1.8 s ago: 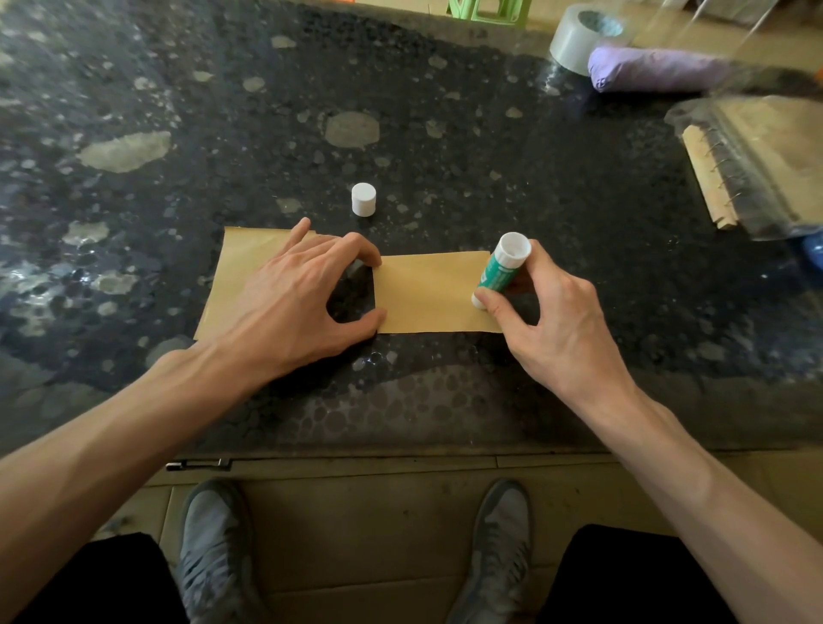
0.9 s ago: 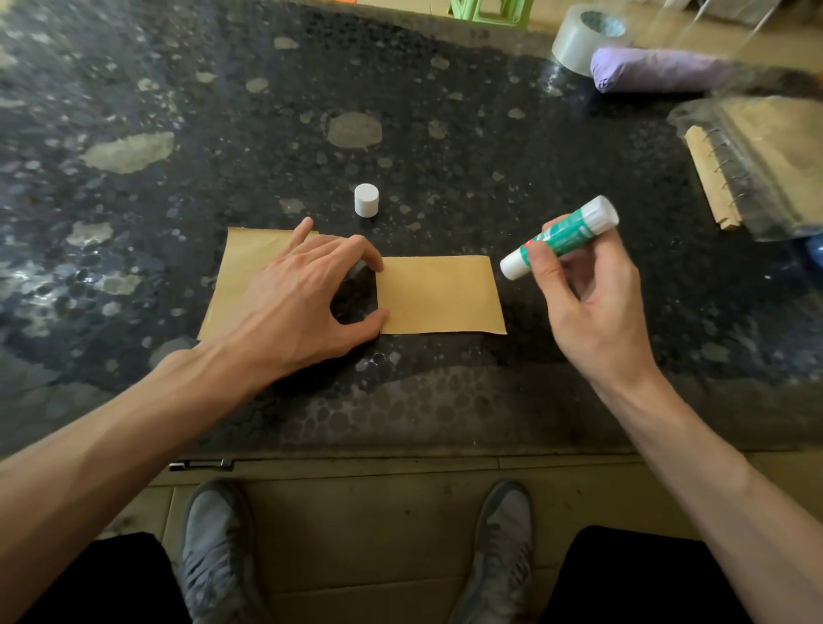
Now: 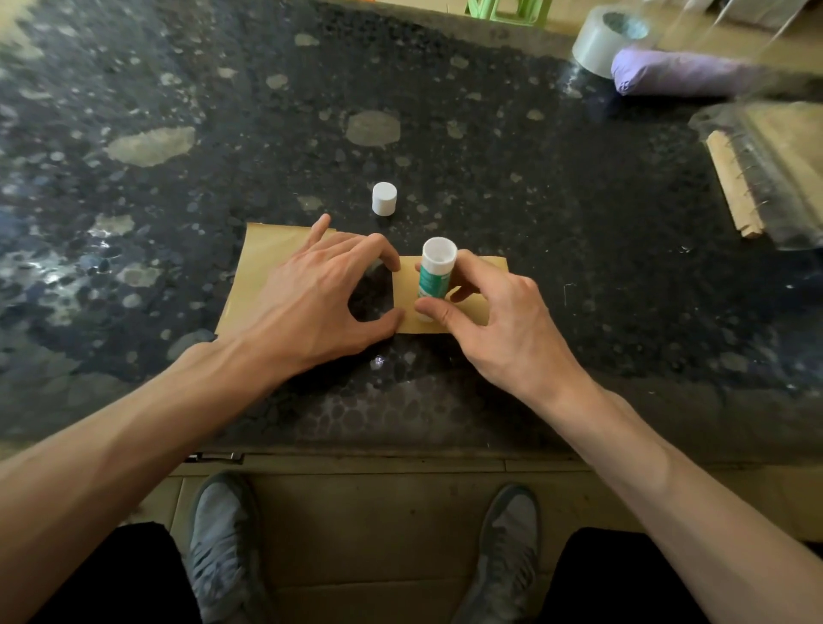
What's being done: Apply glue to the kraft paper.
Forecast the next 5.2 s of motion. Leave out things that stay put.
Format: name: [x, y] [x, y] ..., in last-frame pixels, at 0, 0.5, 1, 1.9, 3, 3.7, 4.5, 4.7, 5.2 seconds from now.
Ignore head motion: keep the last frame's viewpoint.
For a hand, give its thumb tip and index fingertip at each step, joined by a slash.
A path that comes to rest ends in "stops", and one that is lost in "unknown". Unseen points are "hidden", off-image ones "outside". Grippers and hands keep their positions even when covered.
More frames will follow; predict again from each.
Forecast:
green and white glue stick: [433, 277] [449, 286] [470, 286] [525, 287] [440, 290] [444, 289] [498, 297] [510, 299] [534, 301]
right hand: [418, 301]/[427, 273] [443, 308]/[447, 278] [451, 309]/[471, 275] [507, 311]/[523, 275] [429, 313]/[434, 273] [434, 317]/[443, 278] [483, 324]/[495, 293] [494, 324]/[509, 295] [519, 326]/[530, 295]

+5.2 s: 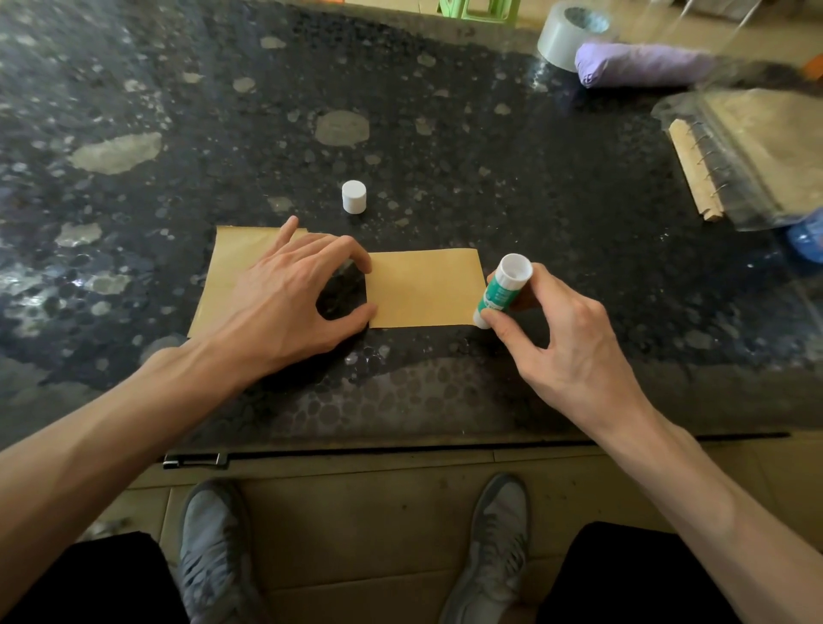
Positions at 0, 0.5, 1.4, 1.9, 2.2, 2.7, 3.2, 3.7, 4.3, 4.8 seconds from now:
green and white glue stick: [502, 289] [525, 285] [395, 251] [395, 231] [396, 221] [424, 190] [405, 226] [441, 226] [470, 225] [484, 224]
right hand: [488, 315]/[498, 285] [508, 308]/[520, 280] [390, 273]/[398, 243] [395, 254]/[399, 221] [394, 244]/[402, 213] [409, 207]/[422, 185] [397, 247]/[410, 222] [428, 248]/[442, 220] [456, 247]/[472, 221] [470, 246]/[487, 220]

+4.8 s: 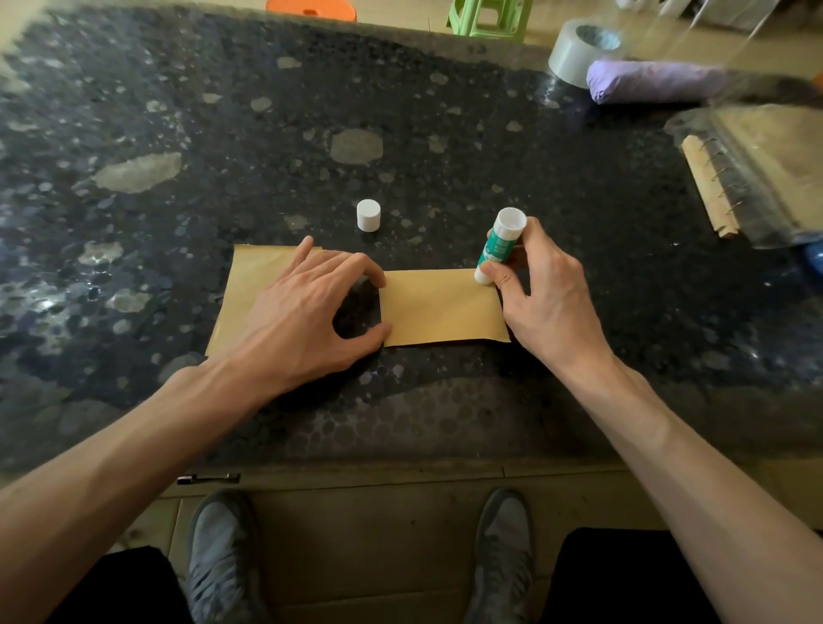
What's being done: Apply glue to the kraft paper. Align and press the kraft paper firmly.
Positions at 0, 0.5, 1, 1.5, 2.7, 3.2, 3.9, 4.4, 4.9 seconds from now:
green and white glue stick: [499, 244] [566, 216] [510, 238] [443, 199] [423, 182] stops
kraft paper sheet: [246, 291] [246, 291] [246, 291] [246, 291] [246, 291] [252, 307] [423, 253] [459, 299] [441, 299]
left hand: [390, 327]/[381, 285] [391, 327]/[383, 283] [396, 320]/[391, 292] [391, 285]/[393, 254] [216, 244]/[244, 219] [230, 232]/[249, 210] [374, 254]/[376, 239] [399, 276]/[388, 246] [354, 270]/[361, 249]
right hand: [484, 265]/[501, 239] [546, 218]/[564, 210] [503, 246]/[512, 223] [433, 215]/[447, 193] [250, 377]/[272, 322] [260, 356]/[282, 366] [491, 233]/[485, 237] [511, 277]/[513, 281] [490, 273]/[497, 274]

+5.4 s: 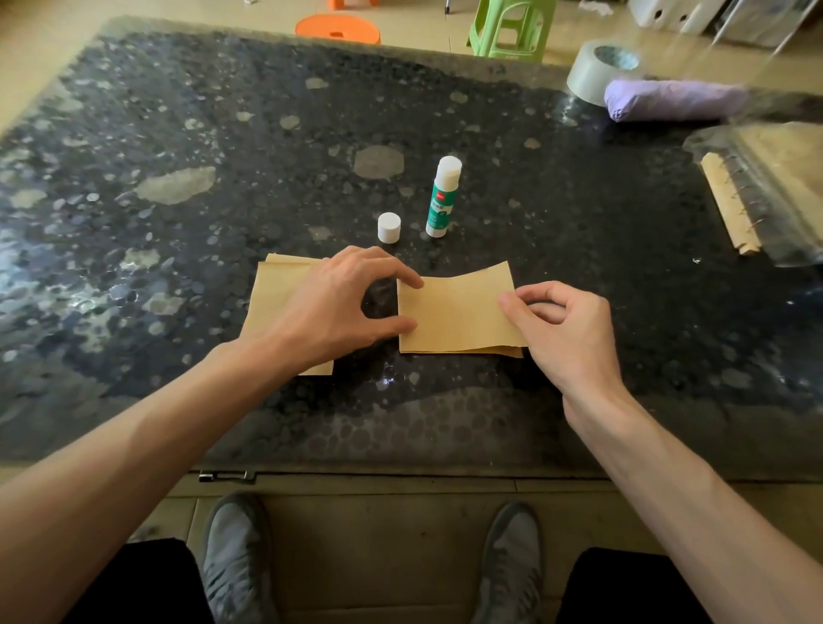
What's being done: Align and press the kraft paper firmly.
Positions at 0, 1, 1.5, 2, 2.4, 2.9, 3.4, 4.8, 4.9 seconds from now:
kraft paper sheet: [458, 311] [462, 314] [462, 314] [463, 315] [464, 316] [452, 306] [452, 306] [447, 304] [441, 299]
left hand: [415, 323]/[419, 284] [424, 331]/[426, 288] [423, 333]/[426, 290] [425, 335]/[427, 299] [422, 334]/[425, 298] [420, 341]/[412, 286] [425, 337]/[407, 264] [423, 336]/[411, 263] [415, 334]/[410, 260]
right hand: [508, 290]/[513, 292] [512, 293]/[517, 292] [512, 295]/[517, 294] [507, 299]/[519, 296] [501, 306]/[520, 299] [450, 322]/[443, 293] [428, 309]/[419, 266] [431, 321]/[418, 282] [422, 319]/[407, 285]

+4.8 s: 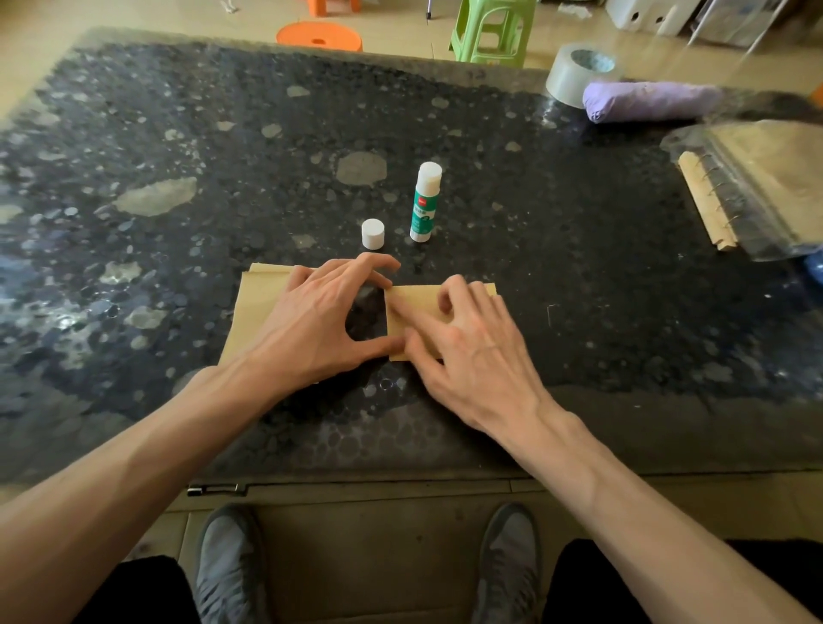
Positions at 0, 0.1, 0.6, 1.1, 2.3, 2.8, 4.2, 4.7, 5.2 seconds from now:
kraft paper sheet: [430, 309] [424, 304] [421, 302] [433, 321] [438, 307] [426, 309] [436, 323] [430, 332] [433, 334]
left hand: [409, 341]/[395, 269] [401, 339]/[394, 266] [402, 340]/[393, 265] [405, 375]/[399, 264] [378, 312]/[394, 295] [393, 331]/[390, 288] [398, 341]/[413, 250] [404, 281]/[408, 287] [418, 288]/[424, 293]
right hand: [416, 326]/[402, 287] [408, 324]/[392, 291] [404, 312]/[387, 287] [413, 345]/[391, 315] [410, 367]/[393, 323] [439, 320]/[434, 282] [450, 308]/[458, 285] [438, 288]/[438, 290] [428, 288]/[431, 288]

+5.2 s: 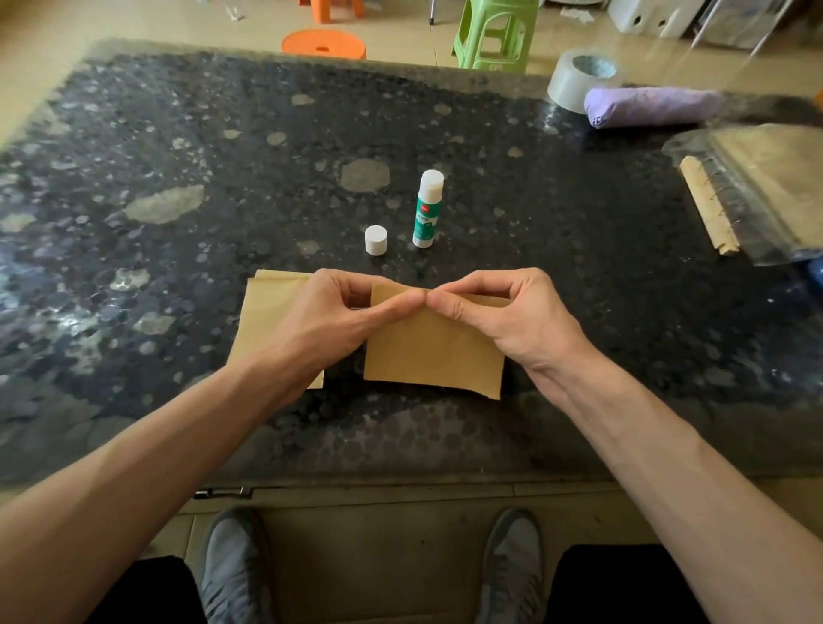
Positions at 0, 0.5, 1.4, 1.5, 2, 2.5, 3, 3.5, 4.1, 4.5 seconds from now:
kraft paper sheet: [435, 340] [423, 325] [416, 301] [414, 299] [427, 308] [438, 311] [428, 305] [422, 295] [432, 312] [430, 306]
left hand: [420, 294]/[426, 300] [398, 273]/[403, 279] [401, 277]/[404, 284] [403, 280]/[403, 288] [422, 293]/[420, 300] [404, 279]/[416, 290] [395, 273]/[407, 286] [402, 284]/[405, 293] [420, 300]/[415, 302] [412, 297]/[410, 299]
right hand: [430, 294]/[432, 294] [452, 279]/[455, 289] [468, 267]/[467, 272] [461, 268]/[457, 269] [438, 293]/[435, 285] [445, 292]/[449, 291] [459, 282]/[463, 280] [464, 275]/[464, 273] [428, 305]/[441, 299] [441, 299]/[445, 297]

